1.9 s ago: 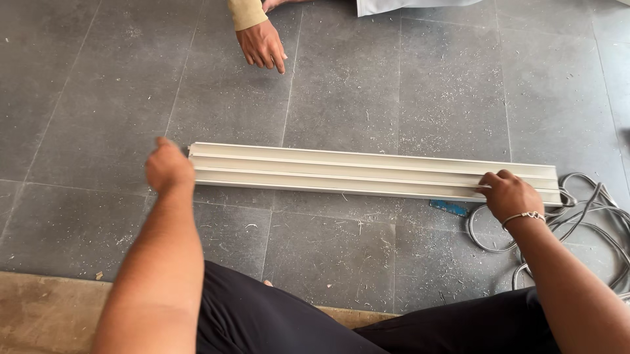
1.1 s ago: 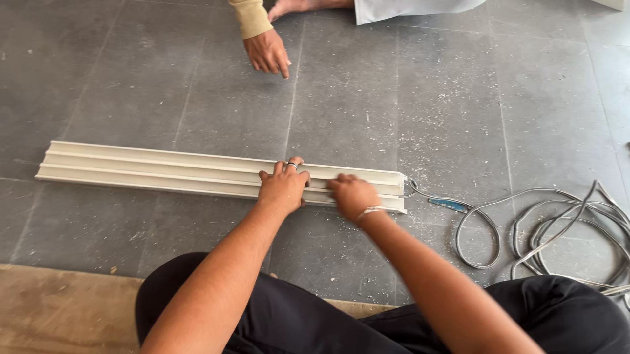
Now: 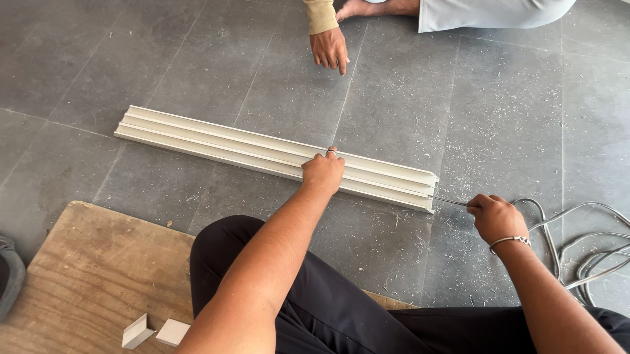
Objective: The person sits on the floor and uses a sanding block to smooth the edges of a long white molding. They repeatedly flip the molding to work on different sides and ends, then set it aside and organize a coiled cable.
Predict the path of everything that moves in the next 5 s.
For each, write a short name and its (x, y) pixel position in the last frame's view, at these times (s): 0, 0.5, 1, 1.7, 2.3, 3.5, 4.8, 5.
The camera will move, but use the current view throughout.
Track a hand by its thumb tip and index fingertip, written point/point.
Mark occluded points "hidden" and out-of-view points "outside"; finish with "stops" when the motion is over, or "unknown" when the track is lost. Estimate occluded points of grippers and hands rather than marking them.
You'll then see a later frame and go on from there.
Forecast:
long white grooved molding: (276, 159) (266, 155) (266, 156) (276, 170) (282, 172) (300, 170) (311, 165) (314, 164)
coiled grey cable: (588, 252) outside outside outside outside outside outside outside
small blue saw blade: hidden hidden (477, 213) (471, 191) (470, 210) (450, 212) (456, 199) (463, 200)
left hand: (327, 178)/(333, 166) (342, 168)/(336, 155) (330, 186)/(338, 172) (347, 188)/(353, 176) (359, 198)/(363, 174) (441, 198)/(438, 190) (454, 194)/(450, 191) (458, 192)/(452, 182)
right hand: (470, 207)/(472, 208) (475, 206)/(479, 213) (476, 222)/(487, 216) (475, 189)/(469, 185) (461, 219)/(468, 212) (447, 220)/(436, 223) (449, 214)/(452, 206) (457, 214)/(458, 208)

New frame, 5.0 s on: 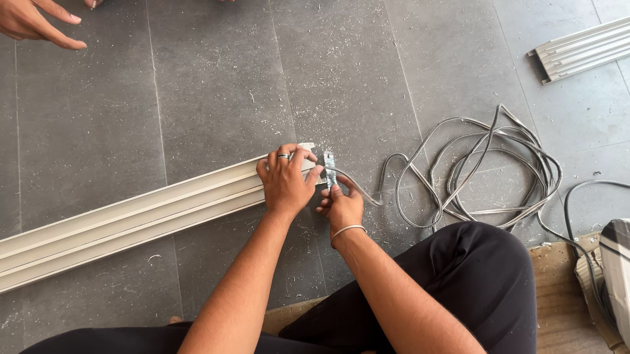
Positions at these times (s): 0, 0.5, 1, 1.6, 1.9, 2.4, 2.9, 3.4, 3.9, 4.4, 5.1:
long white grooved molding: (133, 218) (131, 217) (129, 218) (127, 218) (126, 218) (122, 220) (117, 221) (128, 216) (114, 224) stops
coiled grey cable: (488, 169) (486, 166) (484, 166) (488, 167) (489, 166) (491, 167) (491, 169) (498, 173) stops
small blue saw blade: (331, 171) (316, 161) (316, 182) (328, 166) (321, 183) (318, 159) (315, 183) (321, 162) (312, 189) (327, 180) (310, 171)
left hand: (321, 167)/(311, 159) (323, 173)/(318, 171) (321, 167)/(316, 165) (322, 170)/(317, 167) (322, 169)/(316, 167) (321, 170)/(316, 167) (320, 169)/(315, 167) (319, 172)/(313, 169) (315, 174)/(310, 171) (309, 170)/(304, 167) (306, 172)/(302, 169)
right hand: (334, 186)/(335, 177) (322, 179)/(319, 172) (322, 184)/(322, 177) (331, 182)/(330, 174) (323, 184)/(321, 178) (323, 173)/(323, 169) (318, 180)/(318, 172) (326, 180)/(327, 172) (312, 190)/(315, 183) (330, 195)/(331, 187) (309, 186)/(312, 169)

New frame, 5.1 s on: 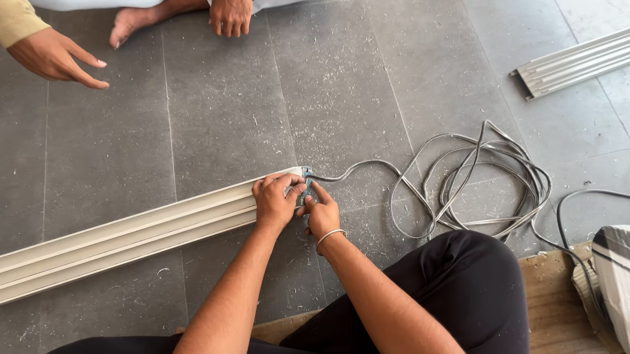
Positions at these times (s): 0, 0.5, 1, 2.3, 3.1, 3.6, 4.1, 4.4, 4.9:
long white grooved molding: (128, 237) (124, 239) (122, 237) (131, 236) (123, 241) (123, 239) (114, 241) (105, 245) (149, 226)
coiled grey cable: (478, 183) (477, 183) (476, 182) (473, 181) (468, 183) (463, 186) (463, 184) (468, 187) (444, 192)
small blue saw blade: (308, 186) (305, 185) (326, 191) hidden hidden hidden (281, 220) stops
left hand: (304, 186)/(301, 184) (303, 186)/(300, 182) (295, 176)/(292, 174) (282, 171)/(293, 173) (277, 176)/(282, 183) (198, 199)/(202, 199) (89, 233)/(96, 230) (109, 224)/(105, 223) (109, 225)/(87, 207)
right hand: (308, 200)/(311, 184) (308, 193)/(310, 179) (330, 199)/(336, 185) (309, 179)/(306, 174) (293, 187)/(299, 177) (294, 179)/(300, 175) (391, 143)/(378, 139) (308, 170)/(300, 157) (268, 185)/(261, 181)

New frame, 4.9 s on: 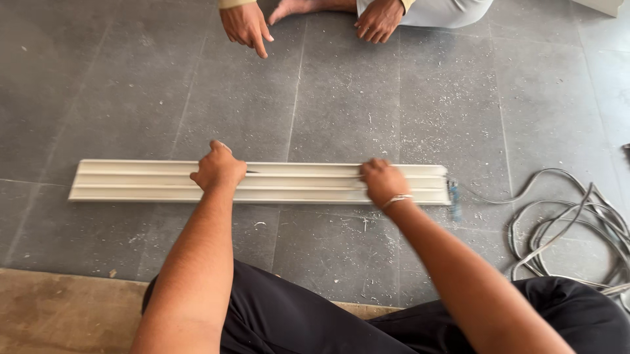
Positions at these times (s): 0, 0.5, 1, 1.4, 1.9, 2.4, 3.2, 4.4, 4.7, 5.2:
long white grooved molding: (262, 183) (365, 182) (364, 182) (365, 183) (310, 186) (222, 197) (226, 199) (252, 199) (252, 198) (230, 197)
coiled grey cable: (569, 234) (581, 230) (576, 229) (573, 232) (563, 240) (491, 221) (503, 222) (586, 236) (580, 234) (580, 234)
small blue saw blade: (455, 201) (455, 201) (455, 201) (455, 201) (455, 201) (455, 201) (455, 201) (455, 201) (586, 178) (528, 190)
left hand: (234, 171)/(219, 150) (199, 161)/(178, 150) (173, 166)/(153, 145) (212, 169)/(215, 170) (217, 169)/(201, 156) (308, 213)/(313, 179) (308, 212)/(317, 179) stops
right hand: (371, 180)/(364, 175) (462, 177)/(466, 175) (461, 177)/(465, 175) (460, 177)/(463, 175) (420, 182)/(416, 179) (377, 203)/(377, 196) (432, 202)/(433, 201) (531, 203)/(542, 211) (504, 189)/(526, 197) (470, 190)/(476, 173)

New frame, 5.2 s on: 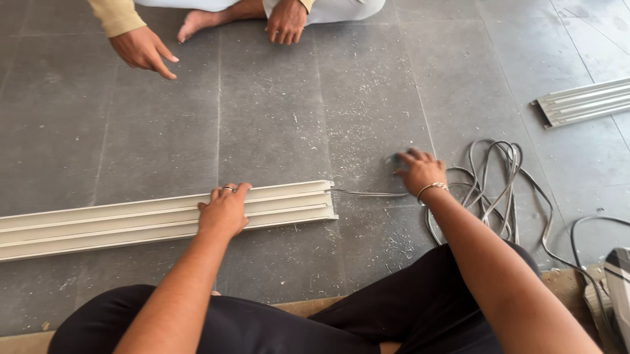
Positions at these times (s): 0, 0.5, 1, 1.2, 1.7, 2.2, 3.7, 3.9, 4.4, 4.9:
long white grooved molding: (150, 221) (147, 222) (149, 225) (145, 224) (160, 222) (185, 216) (197, 207) (195, 210) stops
coiled grey cable: (489, 193) (489, 193) (489, 193) (489, 193) (489, 193) (488, 185) (491, 178) stops
small blue saw blade: (398, 160) (355, 166) (340, 180) (353, 187) (351, 200) (355, 202) (347, 181) stops
left hand: (244, 219)/(247, 186) (238, 215)/(247, 184) (260, 223)/(257, 188) (261, 217)/(257, 184) (274, 214)/(266, 181) (353, 188)/(349, 179) (352, 183)/(350, 181) (353, 180)/(350, 178) (353, 183)/(350, 183) (354, 183)/(352, 183)
right hand: (396, 169)/(399, 152) (353, 169)/(355, 164) (343, 183)/(340, 175) (355, 193)/(358, 183) (356, 208)/(361, 200) (363, 205)/(360, 201) (354, 190)/(352, 185) (355, 190)/(353, 186) stops

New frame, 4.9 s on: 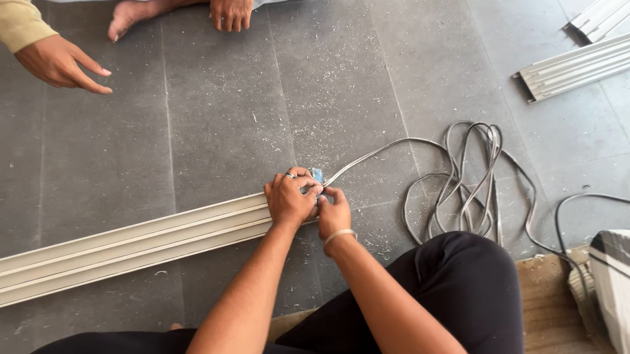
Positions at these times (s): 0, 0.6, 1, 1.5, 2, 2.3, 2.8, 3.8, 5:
long white grooved molding: (136, 242) (133, 249) (120, 261) (87, 264) outside outside (265, 201) (92, 246) (101, 237)
coiled grey cable: (466, 179) (470, 182) (470, 202) (470, 202) (470, 202) (470, 202) (470, 202) (465, 175) (462, 183)
small blue saw blade: (318, 182) (336, 188) (356, 180) stops
left hand: (319, 189)/(317, 188) (315, 176)/(310, 174) (297, 213)/(279, 165) (53, 241)/(84, 272) outside outside (222, 230)/(212, 168) (186, 243)/(192, 200) (299, 216)/(296, 211)
right hand: (324, 199)/(324, 192) (340, 197)/(341, 192) (307, 207)/(316, 177) (257, 242)/(241, 204) (233, 268)/(226, 231) (231, 256)/(235, 235) (516, 147)/(458, 102) (324, 171)/(329, 158) (313, 217)/(310, 209)

